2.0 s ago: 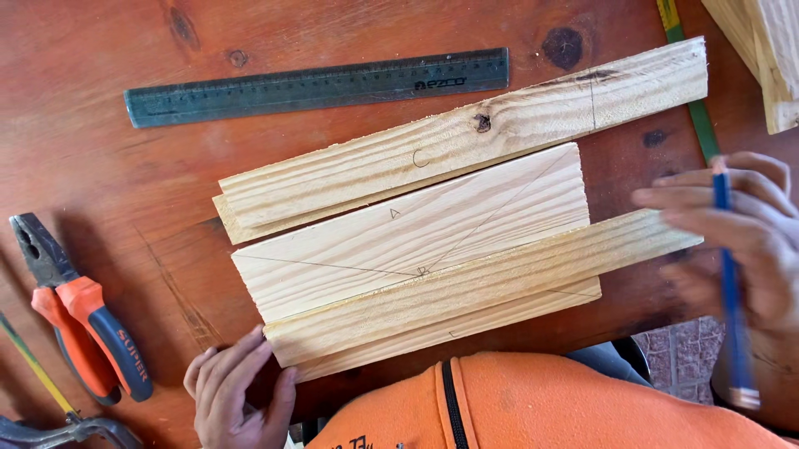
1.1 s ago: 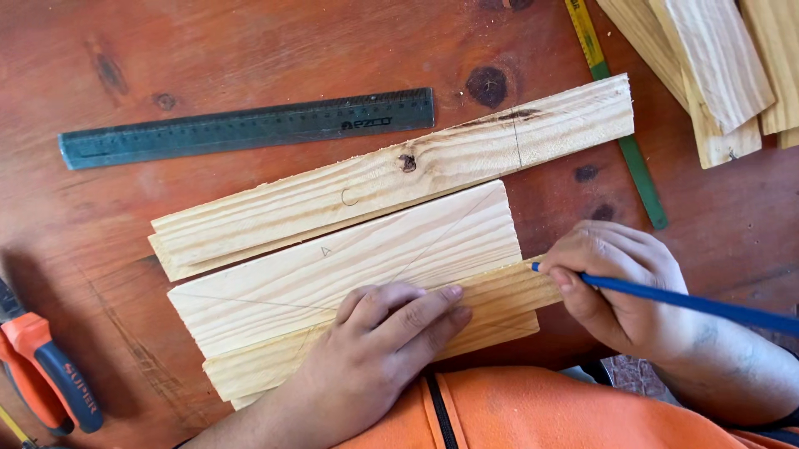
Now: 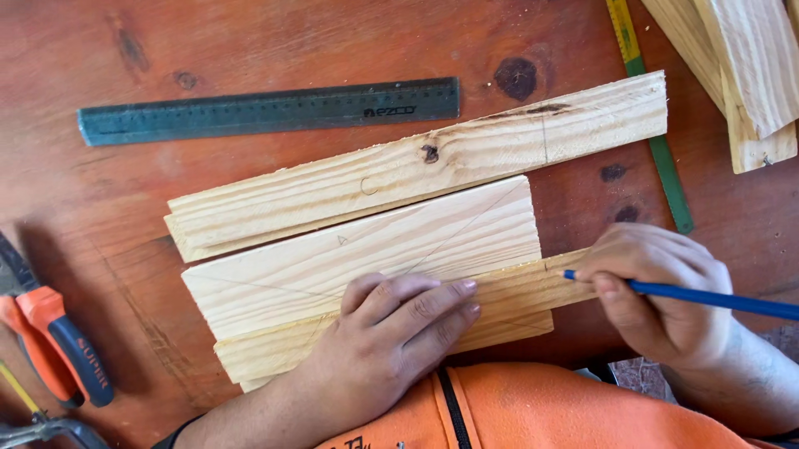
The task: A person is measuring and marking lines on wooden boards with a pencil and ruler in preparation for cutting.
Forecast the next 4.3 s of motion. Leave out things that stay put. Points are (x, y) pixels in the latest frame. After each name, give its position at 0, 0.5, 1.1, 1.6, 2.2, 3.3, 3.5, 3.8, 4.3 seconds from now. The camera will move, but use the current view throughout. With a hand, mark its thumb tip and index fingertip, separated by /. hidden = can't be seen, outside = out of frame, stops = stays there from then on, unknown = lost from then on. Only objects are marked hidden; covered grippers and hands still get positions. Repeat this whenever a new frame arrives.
blue pencil: (693, 296) (611, 366) (422, 108) (426, 130) (632, 437) (722, 275) (712, 265) (714, 306) (704, 335)
green transparent ruler: (270, 111) (270, 111) (261, 113) (245, 72) (515, 258) stops
long wooden slat marked B: (443, 306) (443, 298) (428, 283) (426, 287) (434, 294) stops
left hand: (452, 331)/(476, 307) (314, 363)/(294, 334) (328, 367)/(311, 327) (333, 361)/(315, 323) (456, 388)/(445, 319) (558, 355)/(529, 276) stops
right hand: (601, 274)/(583, 276) (506, 332)/(493, 326) (391, 133)/(389, 74) (402, 106)/(386, 73) (575, 377)/(591, 370) (594, 248)/(574, 243) (604, 250)/(573, 241) (604, 290)/(585, 290) (592, 307)/(578, 307)

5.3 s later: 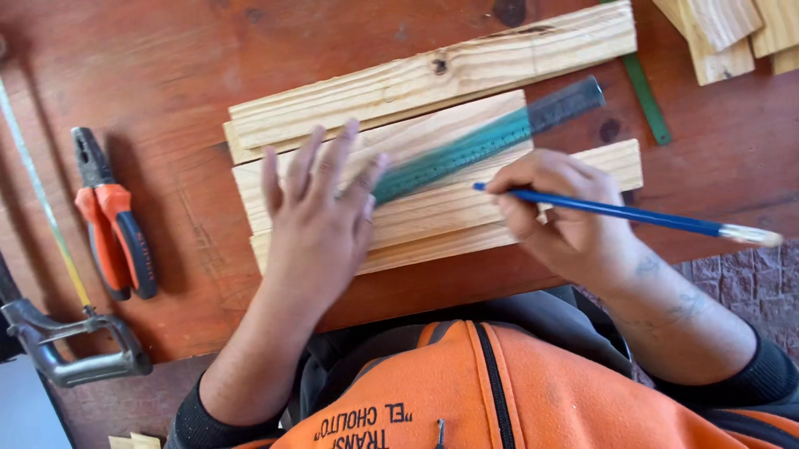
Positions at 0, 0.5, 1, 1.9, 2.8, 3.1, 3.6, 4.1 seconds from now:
blue pencil: (624, 213) (494, 220) (503, 229) (537, 65) (509, 47) (552, 103) (559, 139) (668, 158)
green transparent ruler: (462, 151) (434, 145) (434, 145) (434, 145) (434, 145) (434, 145) (431, 137) (405, 118)
long wooden slat marked B: (443, 210) (444, 203) (445, 205) (438, 67) (399, 62) (398, 61) (383, 59) (383, 59)
long knotted wooden slat marked C: (432, 76) (432, 76) (432, 76) (439, 98) hidden hidden hidden hidden
long plain wooden slat: (390, 117) (390, 117) (390, 117) (397, 114) (371, 94) (371, 93) (347, 95) (347, 95)
left hand: (366, 197)/(385, 159) (370, 252)/(343, 210) (370, 250)/(344, 208) (346, 119)/(330, 65) (287, 118)/(284, 53) (292, 124)/(280, 41) (350, 183)/(339, 121) (320, 162)/(316, 129)
right hand: (504, 195)/(493, 191) (412, 213)/(407, 213) (423, 215)/(415, 217) (501, 77)/(490, 26) (507, 62)/(493, 22) (516, 128)/(524, 77) (534, 129)/(544, 115) (575, 138)/(549, 160)

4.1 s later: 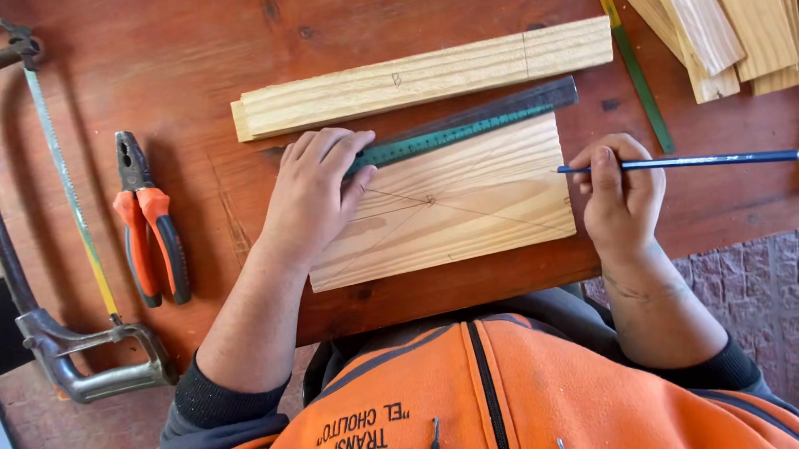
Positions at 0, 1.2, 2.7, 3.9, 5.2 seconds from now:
blue pencil: (687, 162) (700, 137) (350, 209) (739, 61) (638, 254)
green transparent ruler: (456, 127) (441, 136) (416, 142) (486, 122) (432, 129)
short wooden slat: hidden hidden hidden (782, 16) (569, 179)
left hand: (373, 167)/(371, 136) (343, 160)/(341, 128) (299, 198)/(287, 160) (411, 178)/(413, 147) (413, 150)/(411, 115)
right hand: (605, 146)/(577, 166) (651, 121)/(621, 145) (298, 222)/(295, 226) (706, 45)/(749, 14) (607, 239)/(627, 222)

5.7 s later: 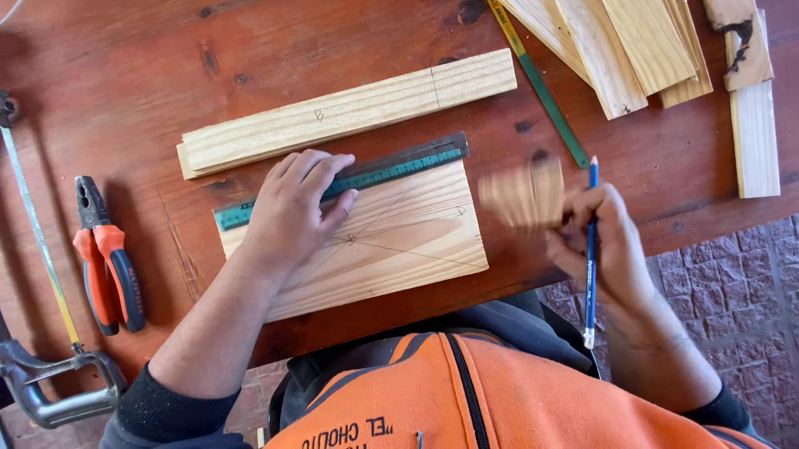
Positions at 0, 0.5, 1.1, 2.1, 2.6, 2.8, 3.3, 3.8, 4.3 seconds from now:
blue pencil: (592, 252) (529, 194) (540, 239) (593, 276) (553, 254) (539, 250) (522, 245) (538, 241) (518, 237)
green transparent ruler: (346, 181) (345, 151) stops
wide wooden board with diagonal lines: (352, 238) (352, 238) (346, 230) (345, 237) (349, 235) (351, 233) (353, 234) (356, 231) (369, 258)
short wooden slat: (524, 197) (502, 239) (492, 220) (515, 239) (520, 234) (506, 234) (499, 232) (502, 225) (495, 210)
left hand: (353, 192)/(353, 160) (380, 212)/(379, 166) (425, 289)/(433, 228) (480, 169)/(476, 153) (443, 288)/(452, 179) (451, 289)/(446, 180) (453, 285)/(444, 176) (451, 240)/(437, 156) (435, 225)/(419, 164)
right hand: (545, 235)/(577, 225) (504, 176)/(511, 188) (501, 225)/(528, 219) (531, 277)/(517, 234) (517, 245)/(546, 195) (503, 242)/(523, 210) (500, 230)/(505, 207) (514, 219)/(516, 198) (497, 231)/(498, 203)

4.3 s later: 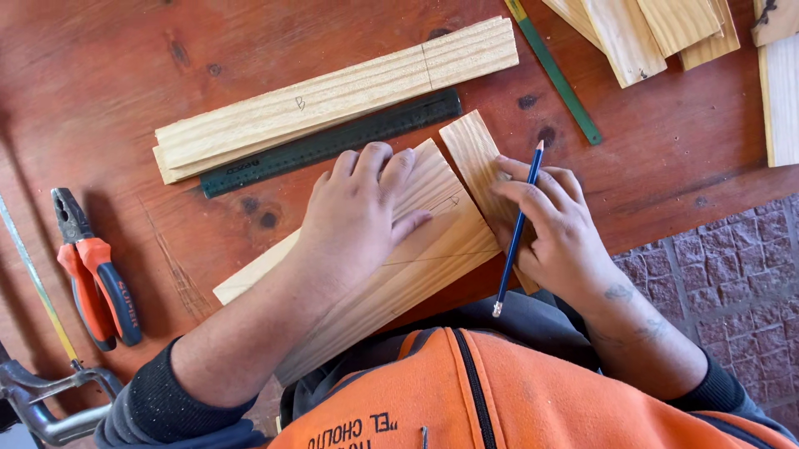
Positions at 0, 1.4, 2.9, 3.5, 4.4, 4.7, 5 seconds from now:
blue pencil: (519, 227) (530, 229) (662, 213) (610, 250) (608, 262) (610, 268) (632, 273)
left hand: (430, 218)/(407, 154) (431, 153)/(442, 141) (465, 179)/(475, 172) stops
right hand: (496, 222)/(496, 192) (499, 228)/(500, 209) (591, 201)/(543, 205) (523, 244)/(514, 247) (521, 246)/(515, 249) (520, 249)/(515, 252) (547, 257)/(529, 246)

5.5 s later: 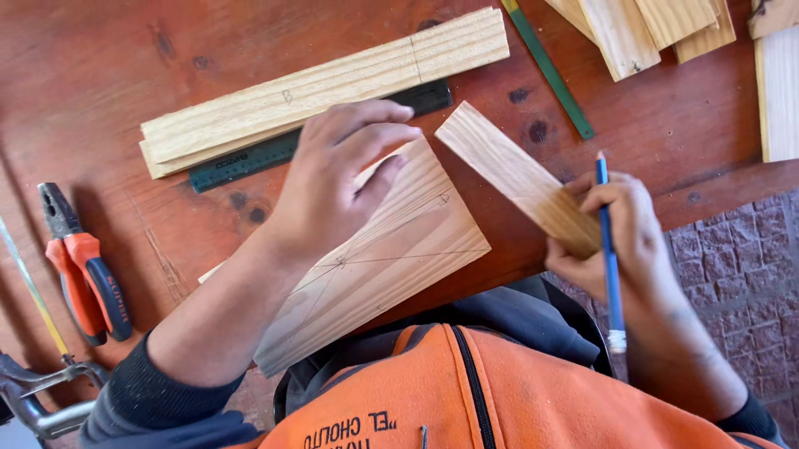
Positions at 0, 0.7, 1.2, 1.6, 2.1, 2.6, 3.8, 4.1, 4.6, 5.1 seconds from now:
blue pencil: (609, 252) (450, 90) (457, 134) (489, 123) (486, 95) (436, 130) (478, 197) (477, 200) (483, 199) (468, 217)
green transparent ruler: (306, 137) (306, 137) (316, 135) (360, 139) (332, 191) (349, 132) (331, 167) stops
short wooden slat: (524, 182) (359, 230) stops
left hand: (405, 156)/(415, 138) (342, 272)/(317, 228) (343, 281)/(316, 233) (341, 281)/(316, 234) (196, 283)/(220, 202) (368, 267)/(360, 213) (392, 262)/(358, 215) stops
right hand: (556, 240)/(582, 210) (425, 112)/(410, 69) (415, 108)/(422, 110) (487, 107)/(460, 93) (471, 63)/(455, 66) (384, 89)/(370, 87) (396, 221)/(398, 227) (396, 221)/(397, 228) (396, 208)/(391, 211) (391, 208)/(379, 204)

